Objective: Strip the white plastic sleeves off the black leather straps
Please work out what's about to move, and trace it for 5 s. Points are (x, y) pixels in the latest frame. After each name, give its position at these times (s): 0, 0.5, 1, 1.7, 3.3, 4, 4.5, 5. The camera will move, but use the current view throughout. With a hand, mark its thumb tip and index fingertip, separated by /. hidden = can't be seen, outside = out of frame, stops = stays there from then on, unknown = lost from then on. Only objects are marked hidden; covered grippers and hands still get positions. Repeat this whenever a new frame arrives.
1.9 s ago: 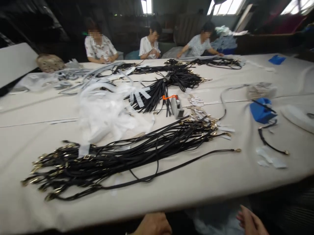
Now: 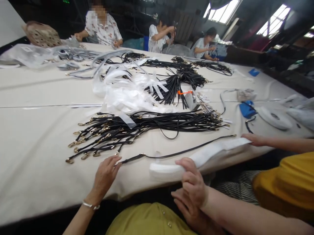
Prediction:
black leather strap with gold clasps: (174, 154) (175, 157) (175, 157) (160, 157) hidden hidden (176, 149) (179, 147)
bundle of long white plastic sleeves: (202, 157) (198, 156) (192, 161) (162, 164) (201, 148) (200, 149) (179, 156) (180, 154)
left hand: (120, 163)/(122, 158) (157, 182)/(157, 167) (152, 180)/(151, 175) (103, 176)/(105, 168) unknown
right hand: (182, 174)/(178, 161) (166, 194)/(161, 191) (159, 183)/(153, 174) (131, 167)/(132, 168) (142, 157)/(151, 150) (144, 155)/(152, 150) (151, 153)/(154, 154) (151, 153)/(153, 155)

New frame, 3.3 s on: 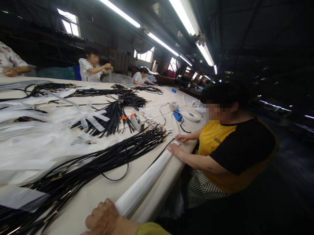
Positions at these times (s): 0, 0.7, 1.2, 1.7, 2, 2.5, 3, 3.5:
black leather strap with gold clasps: hidden hidden (102, 219) (100, 217) (116, 202) (119, 207) (97, 230) (97, 230)
bundle of long white plastic sleeves: (146, 181) (144, 183) (107, 229) (108, 224) (119, 212) (115, 225) (112, 226) outside
right hand: outside/(91, 225) outside/(93, 222) outside/(94, 232) outside (102, 210)/(102, 214) (118, 189)/(115, 183) (138, 223)/(140, 229) outside

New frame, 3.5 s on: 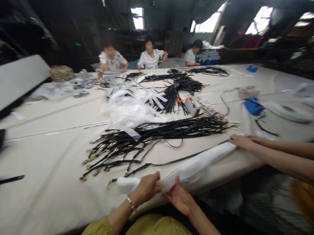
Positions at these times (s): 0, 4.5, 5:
single translucent plastic sleeve: hidden (158, 119) (150, 136)
right hand: (174, 175)/(164, 178) (160, 114)/(160, 116) (143, 146)/(144, 149)

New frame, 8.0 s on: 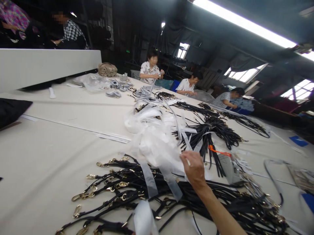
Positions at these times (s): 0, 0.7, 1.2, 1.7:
right hand: (179, 163)/(178, 165) outside outside outside

